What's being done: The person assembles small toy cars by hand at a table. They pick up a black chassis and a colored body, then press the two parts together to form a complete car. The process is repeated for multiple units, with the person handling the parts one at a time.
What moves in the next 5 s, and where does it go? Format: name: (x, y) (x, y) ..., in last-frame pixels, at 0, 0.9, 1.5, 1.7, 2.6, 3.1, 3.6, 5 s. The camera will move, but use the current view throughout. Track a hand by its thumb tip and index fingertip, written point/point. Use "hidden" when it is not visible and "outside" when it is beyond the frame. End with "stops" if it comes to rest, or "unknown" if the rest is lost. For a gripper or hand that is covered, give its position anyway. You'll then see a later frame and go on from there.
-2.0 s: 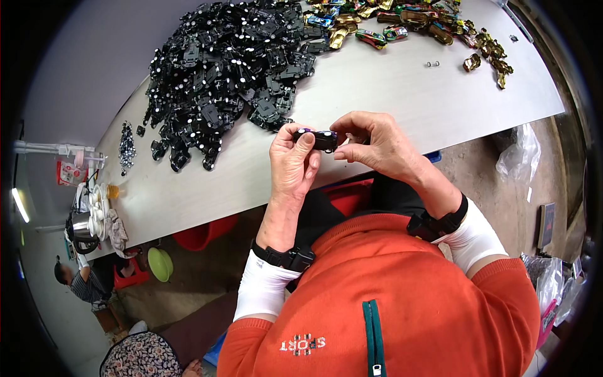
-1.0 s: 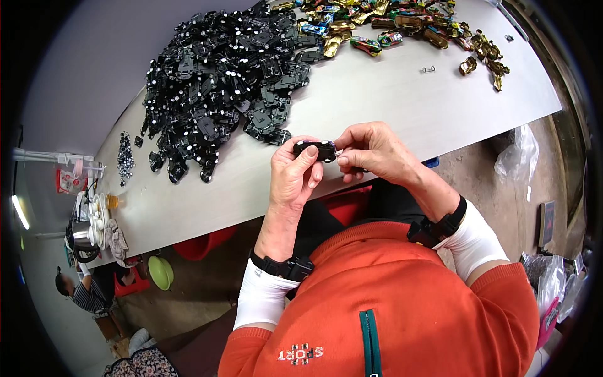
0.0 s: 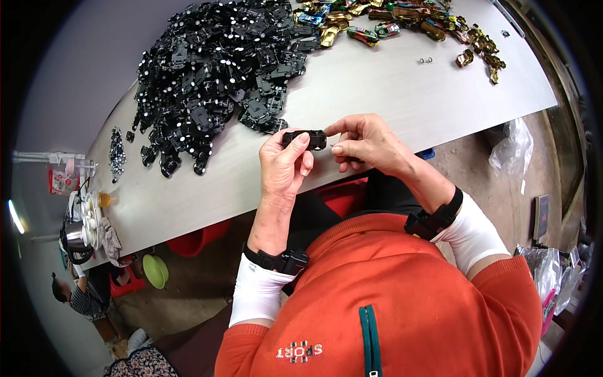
assembled toy car with black underside: (306, 140) (309, 140) (311, 135) (302, 134) (325, 155) (323, 152) (329, 158) hidden
small black-handled metal tool: (347, 156) (346, 158) (343, 157) (360, 160) (356, 157) (354, 155) (367, 147) hidden
left hand: (304, 134)/(304, 133) (310, 134)/(307, 137) (315, 129)/(311, 131) (301, 127)/(307, 123) (330, 155)/(336, 152) (326, 150)/(332, 151) (334, 162)/(341, 164) (268, 111)/(250, 114)
right hand: (334, 148)/(328, 139) (337, 149)/(329, 144) (329, 146)/(327, 145) (345, 143)/(343, 147) (342, 153)/(337, 155) (342, 147)/(335, 150) (358, 134)/(349, 132) (363, 47)/(358, 32)

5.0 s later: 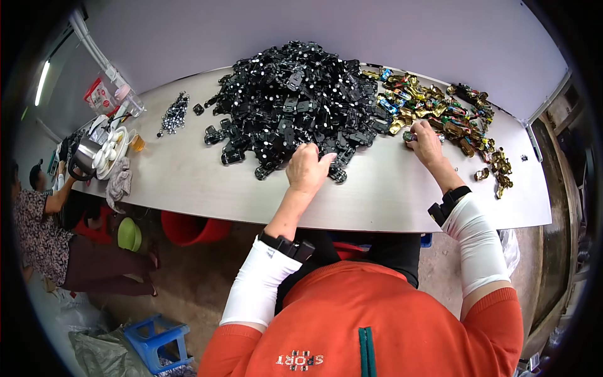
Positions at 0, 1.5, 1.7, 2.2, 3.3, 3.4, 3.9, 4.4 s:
green and red car body: (411, 139) (366, 156) (378, 155) (387, 159) (377, 166) (394, 157) (382, 160) (378, 160)
left hand: (332, 160)/(317, 156) (332, 153)/(331, 146) (315, 174)/(314, 165) (358, 165)/(352, 156) (355, 155)/(364, 150) (351, 153)/(359, 144) (353, 157)/(360, 148) (366, 166)/(366, 152)
right hand: (413, 143)/(414, 131) (361, 170)/(363, 160) (378, 159)/(374, 158) (383, 157)/(379, 161) (377, 180)/(376, 163) (385, 171)/(385, 157) (376, 172)/(378, 160) (374, 174)/(378, 159)

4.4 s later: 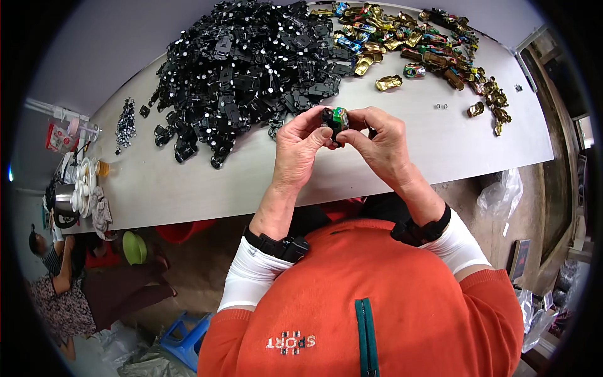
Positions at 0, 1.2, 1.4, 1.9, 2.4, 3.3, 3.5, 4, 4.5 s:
green and red car body: (339, 123) (337, 133) (339, 135) (341, 140) (327, 128) (322, 137) (324, 137) (324, 138) hidden
black car chassis: (329, 124) (331, 134) (332, 137) (335, 142) (328, 136) (322, 142) (323, 141) (324, 142) (316, 136)
small black-handled metal tool: (371, 133) (364, 145) (367, 149) (365, 147) (364, 145) (356, 156) stops
left hand: (330, 127)/(328, 107) (333, 137)/(334, 114) (334, 137)/(334, 114) (342, 143)/(343, 120) (326, 129)/(318, 124) (323, 136)/(319, 132) (325, 138)/(321, 132) (328, 138)/(323, 133) (317, 127)/(317, 122)
right hand: (343, 133)/(344, 115) (339, 151)/(338, 119) (340, 151)/(338, 119) (344, 151)/(344, 126) (337, 149)/(334, 134) (347, 141)/(337, 139) (346, 144)/(337, 142) stops

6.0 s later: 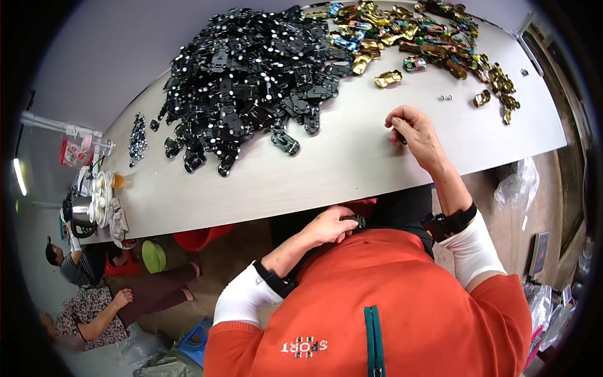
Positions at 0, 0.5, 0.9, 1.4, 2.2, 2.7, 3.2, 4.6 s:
black car chassis: (285, 142) (272, 146) (289, 155) (303, 159) (295, 160) (289, 162) (286, 166) (278, 176)
red and yellow car body with gold interior: (388, 79) (388, 79) (388, 79) (384, 78) (376, 107) (350, 122) (322, 156) (309, 163)
small black-handled metal tool: (400, 137) hidden hidden hidden hidden hidden (350, 157) hidden
left hand: (355, 220)/(357, 221) (337, 228)/(340, 220) (286, 157)/(290, 145) (293, 163)/(300, 151) (292, 164)/(301, 151) (292, 164)/(298, 147) (293, 165)/(297, 146) (315, 170)/(312, 147)
right hand: (390, 121)/(384, 124) (294, 157)/(306, 142) (310, 165)/(310, 150) (386, 81)/(385, 79) (390, 98)/(373, 108) (356, 130)/(350, 120) (326, 165)/(325, 151) (329, 178)/(311, 153)

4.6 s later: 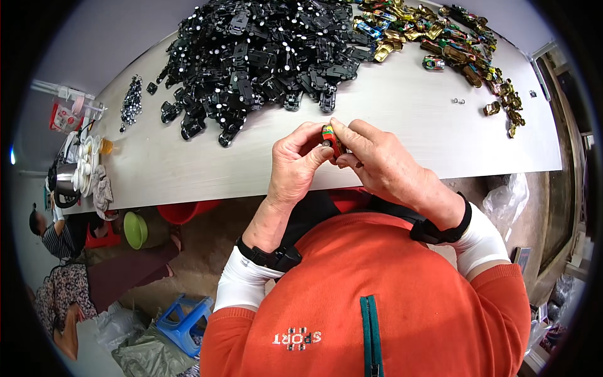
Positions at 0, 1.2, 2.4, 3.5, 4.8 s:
black car chassis: (326, 145) (337, 141) (336, 147) (343, 146) (340, 141)
red and yellow car body with gold interior: (332, 140) (345, 135) (347, 140) (352, 141) (352, 137)
small black-handled metal tool: hidden (373, 148) (378, 158) (379, 160) (384, 153)
left hand: (333, 149)/(333, 125) (330, 137)/(323, 136) (329, 141)/(335, 139) (341, 142)/(342, 142) (344, 138)/(342, 135)
right hand: (346, 159)/(333, 130) (355, 151)/(353, 129) (370, 141)/(361, 148) (367, 147)/(360, 152) (369, 137)/(364, 145)

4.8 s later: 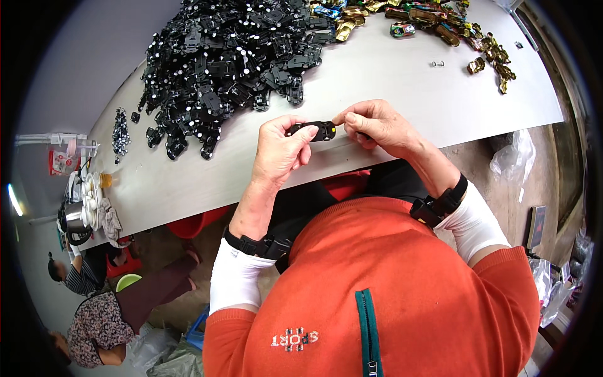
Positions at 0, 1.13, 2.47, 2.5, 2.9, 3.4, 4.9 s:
black car chassis: (313, 132) (318, 149) (345, 198) (344, 200) hidden hidden hidden
red and yellow car body with gold interior: (318, 126) (320, 144) hidden hidden hidden hidden hidden
green and white car body: (402, 30) (402, 30) (402, 30) (402, 30) (402, 30) (402, 30) (314, 85)
black car chassis: (261, 101) (261, 101) (261, 101) (261, 101) (261, 101) (261, 101) (282, 84)
small black-handled metal tool: (361, 134) hidden (401, 125) (407, 126) hidden hidden hidden
left hand: (316, 128)/(314, 125) (321, 152)/(330, 144) (344, 191)/(353, 183) (344, 192)/(352, 189) (338, 193)/(337, 181) (320, 171)/(322, 158) (273, 95)/(272, 88)
right hand: (341, 121)/(339, 130) (340, 148)/(339, 152) (391, 106)/(383, 112) (400, 103)/(392, 108) (450, 70)/(450, 67) (419, 62)/(429, 57) (319, 87)/(309, 80)

